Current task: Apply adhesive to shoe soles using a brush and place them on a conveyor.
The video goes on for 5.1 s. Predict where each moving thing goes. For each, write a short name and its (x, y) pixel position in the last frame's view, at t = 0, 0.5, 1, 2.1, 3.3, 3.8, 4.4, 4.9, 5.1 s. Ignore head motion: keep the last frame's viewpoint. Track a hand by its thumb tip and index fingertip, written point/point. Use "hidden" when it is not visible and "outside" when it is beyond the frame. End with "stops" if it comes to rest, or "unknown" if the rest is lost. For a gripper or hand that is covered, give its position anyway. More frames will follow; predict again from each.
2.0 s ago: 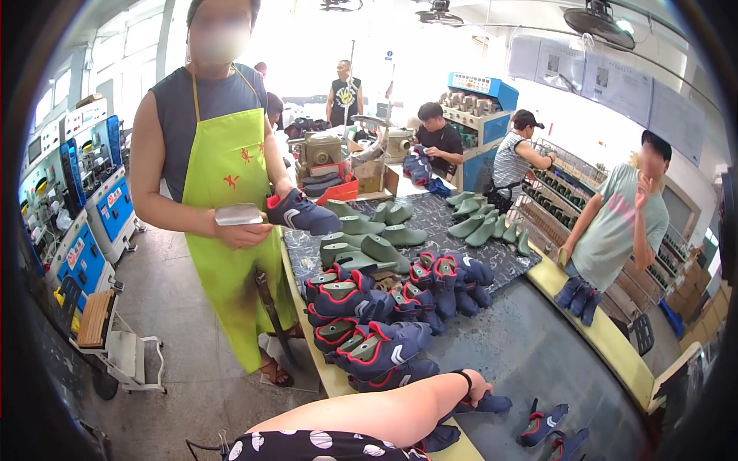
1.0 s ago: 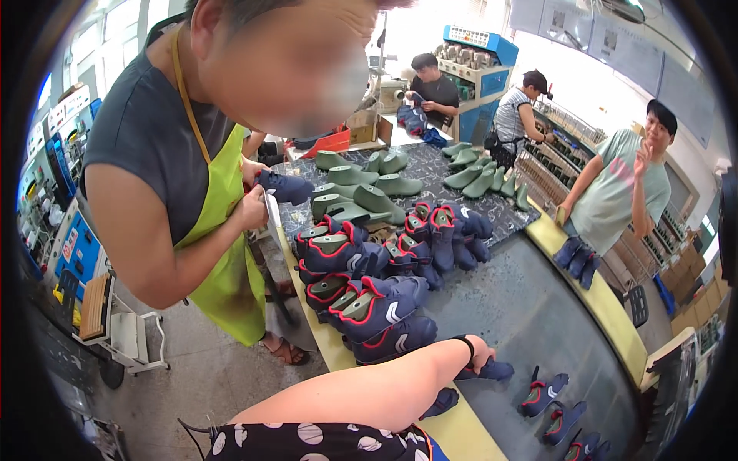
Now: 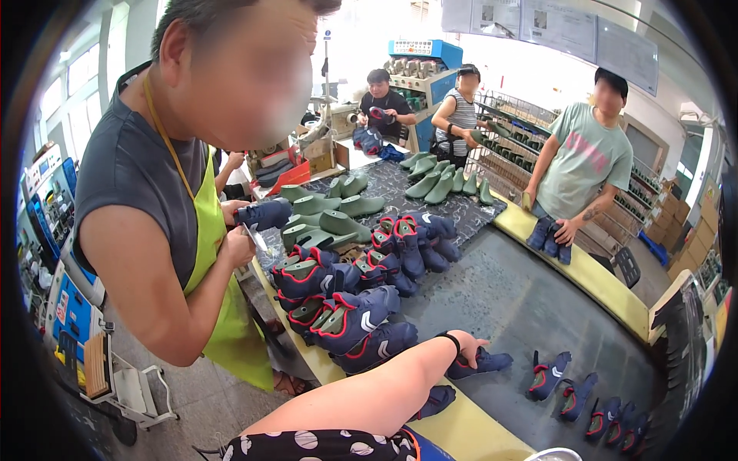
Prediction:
navy shoe with red trim: (481, 363) (480, 350) (483, 353) outside (529, 361) (509, 424) (511, 438) stops
left hand: (471, 369)/(487, 343) (472, 361)/(481, 336) (468, 374)/(484, 339) (492, 460)/(510, 445) (517, 376)/(521, 352) (500, 431)/(516, 414) (501, 444)/(521, 429) (500, 449)/(518, 436) (504, 446)/(518, 436)

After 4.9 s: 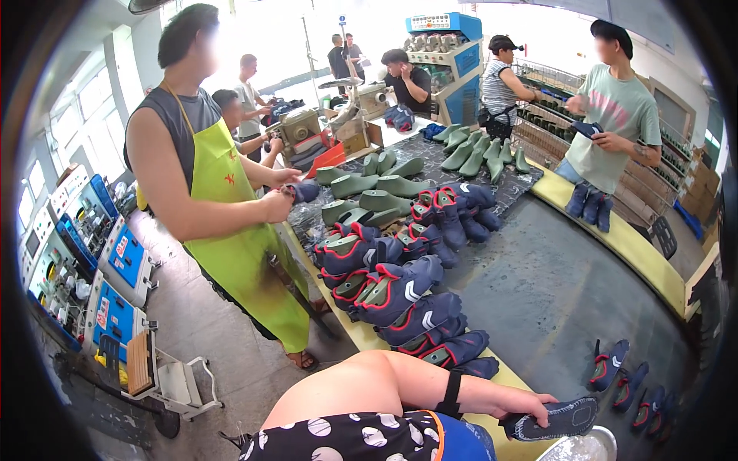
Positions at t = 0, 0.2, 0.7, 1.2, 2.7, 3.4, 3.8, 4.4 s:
navy shoe with red trim: (553, 418) (553, 417) (548, 418) (535, 447) (545, 441) (570, 379) (587, 344) (603, 357)
left hand: (540, 424)/(558, 411) (544, 421)/(558, 412) (544, 421)/(555, 410) (546, 448)/(553, 444) (539, 446)/(569, 426) (576, 381)/(578, 368) (586, 366)/(587, 335) (466, 358)/(475, 342)

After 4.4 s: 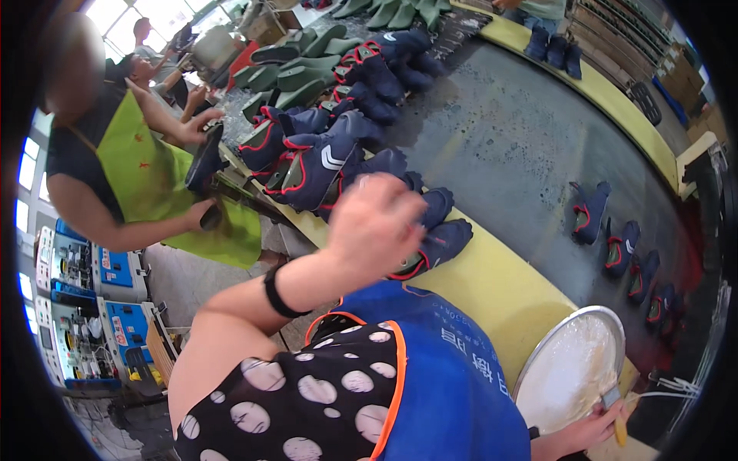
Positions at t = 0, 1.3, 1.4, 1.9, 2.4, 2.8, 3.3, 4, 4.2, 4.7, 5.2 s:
yellow-handled glue brush: (616, 413) (601, 414) (599, 415) (585, 418) (576, 390) (578, 417) (588, 404) (590, 397) (578, 395) (603, 390) (600, 425)
navy shoe with red trim: (323, 165) (430, 102) (511, 187) (562, 299) (543, 337) (545, 353) (538, 349) (535, 345) (542, 337) (539, 343) (560, 264)
left hand: (414, 228)/(419, 206) (409, 115)/(440, 110) (487, 192)/(518, 215) (544, 304)/(553, 289) (533, 337)/(552, 312) (544, 355)/(553, 338) (541, 344)/(547, 334) (521, 351)/(552, 328) (529, 348)/(558, 318) (519, 351)/(563, 326) (559, 266)/(559, 280)
right hand: (624, 406)/(623, 400) (622, 399)/(623, 390) (610, 414)/(609, 398) (584, 406)/(591, 408) (570, 384)/(575, 388) (585, 406)/(595, 405) (585, 386)/(594, 386) (593, 381)/(589, 388) (584, 378)/(580, 385) (603, 374)/(602, 380) (603, 404)/(609, 407)

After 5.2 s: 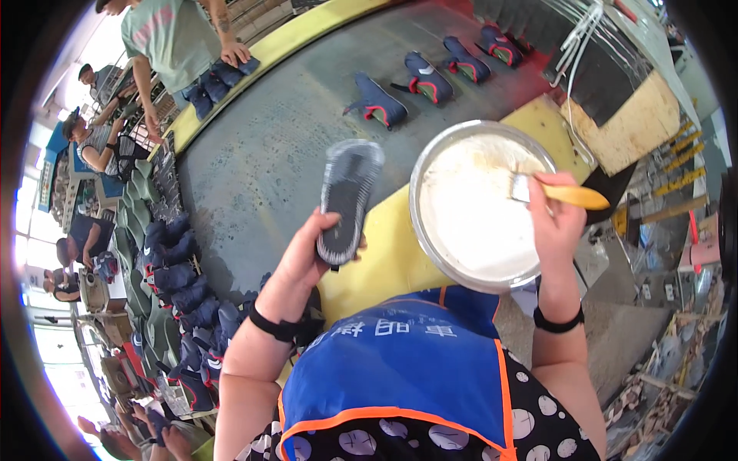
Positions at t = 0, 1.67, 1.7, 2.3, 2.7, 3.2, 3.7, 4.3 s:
yellow-handled glue brush: (556, 192) (527, 208) (529, 208) (523, 201) (529, 207) (479, 250) (495, 219) (485, 228)
navy shoe with red trim: (347, 202) (334, 123) stops
navy shoe with red trim: hidden (358, 253) (357, 257) (322, 257) (387, 263) (408, 269) (397, 272) (394, 258)
left hand: (333, 217)/(359, 210) (362, 286)/(333, 261) (360, 283)/(333, 258) (330, 275)/(312, 246) (365, 280)/(373, 246) (391, 281)/(403, 248) (371, 285)/(388, 250) (386, 290)/(379, 232)
right hand: (529, 184)/(537, 176) (517, 202)/(519, 195) (516, 205)/(520, 196) (503, 206)/(510, 198) (511, 206)/(515, 199) (464, 248)/(461, 238) (474, 217)/(480, 212) (458, 218)/(467, 227)

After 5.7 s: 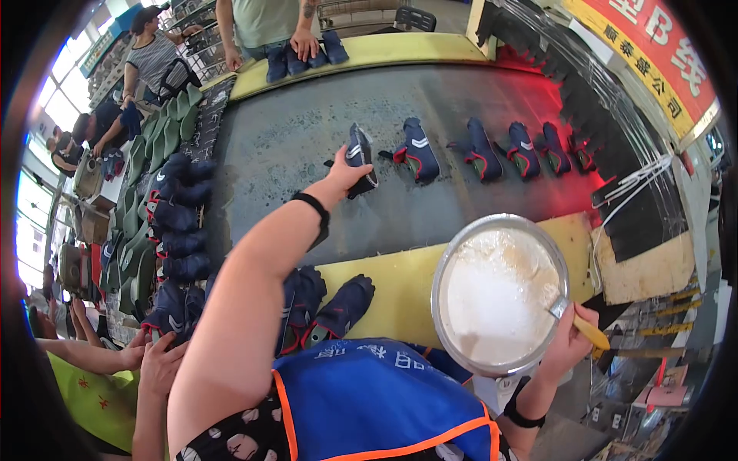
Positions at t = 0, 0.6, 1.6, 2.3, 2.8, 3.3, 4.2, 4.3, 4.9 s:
yellow-handled glue brush: (577, 320) (577, 299) (571, 312) (555, 321) (521, 301) (555, 325) (491, 345) (501, 327) (517, 316)
navy shoe with red trim: (360, 161) (396, 158) stops
navy shoe with red trim: hidden hidden (294, 216) (301, 208) (346, 265) (417, 318) (412, 331) (411, 331) (418, 321)
left hand: (371, 164)/(349, 148) (281, 163)/(268, 163) (275, 203)/(268, 209) (302, 222)/(295, 205) (330, 290)/(355, 262) (404, 327)/(418, 296) (394, 328)/(415, 315) (394, 331)/(417, 314) (395, 341)/(420, 291)
right hand: (570, 309)/(574, 308) (567, 288)/(572, 291) (569, 303)/(574, 300) (540, 310)/(550, 307) (511, 303)/(520, 301) (545, 312)/(552, 309) (475, 334)/(486, 327) (485, 325)/(494, 320) (503, 305)/(508, 314)

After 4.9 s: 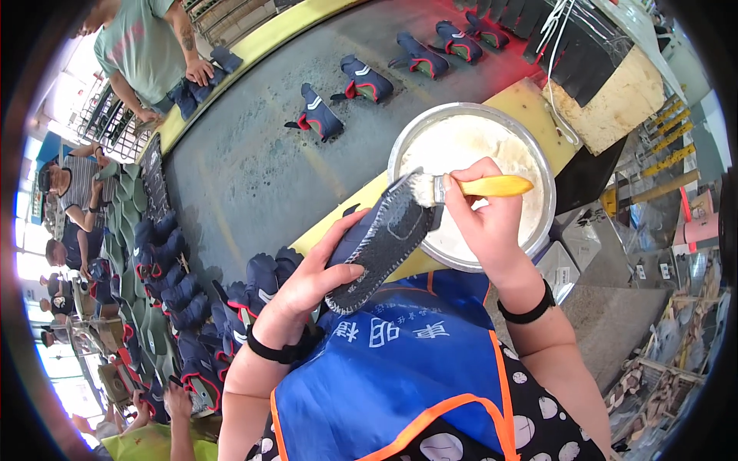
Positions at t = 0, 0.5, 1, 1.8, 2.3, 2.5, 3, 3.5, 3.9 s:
yellow-handled glue brush: (473, 187) (442, 227) (507, 168) (572, 175) (541, 139) (524, 122) (489, 118) (494, 124) (497, 127)
navy shoe with red trim: (381, 242) (369, 215) (359, 232) (276, 140) (270, 153) stops
navy shoe with red trim: (249, 329) (249, 329) (249, 329) (249, 329) (249, 329) (249, 329) (245, 323) (248, 313) (192, 275)
left hand: (360, 271)/(368, 212) (356, 252)/(349, 191) (336, 257)/(339, 199) (307, 152)/(302, 150) (232, 321)/(227, 321) (176, 359)/(180, 358) (262, 353)/(215, 336) (264, 338)/(219, 325) (188, 319)/(197, 284)
right hand: (450, 182)/(461, 188) (419, 211)/(429, 218) (476, 156)/(485, 153) (554, 167)/(559, 165) (496, 125)/(511, 104) (518, 111)/(518, 104) (480, 107)/(484, 102) (459, 114)/(467, 117) (465, 135)/(464, 118)

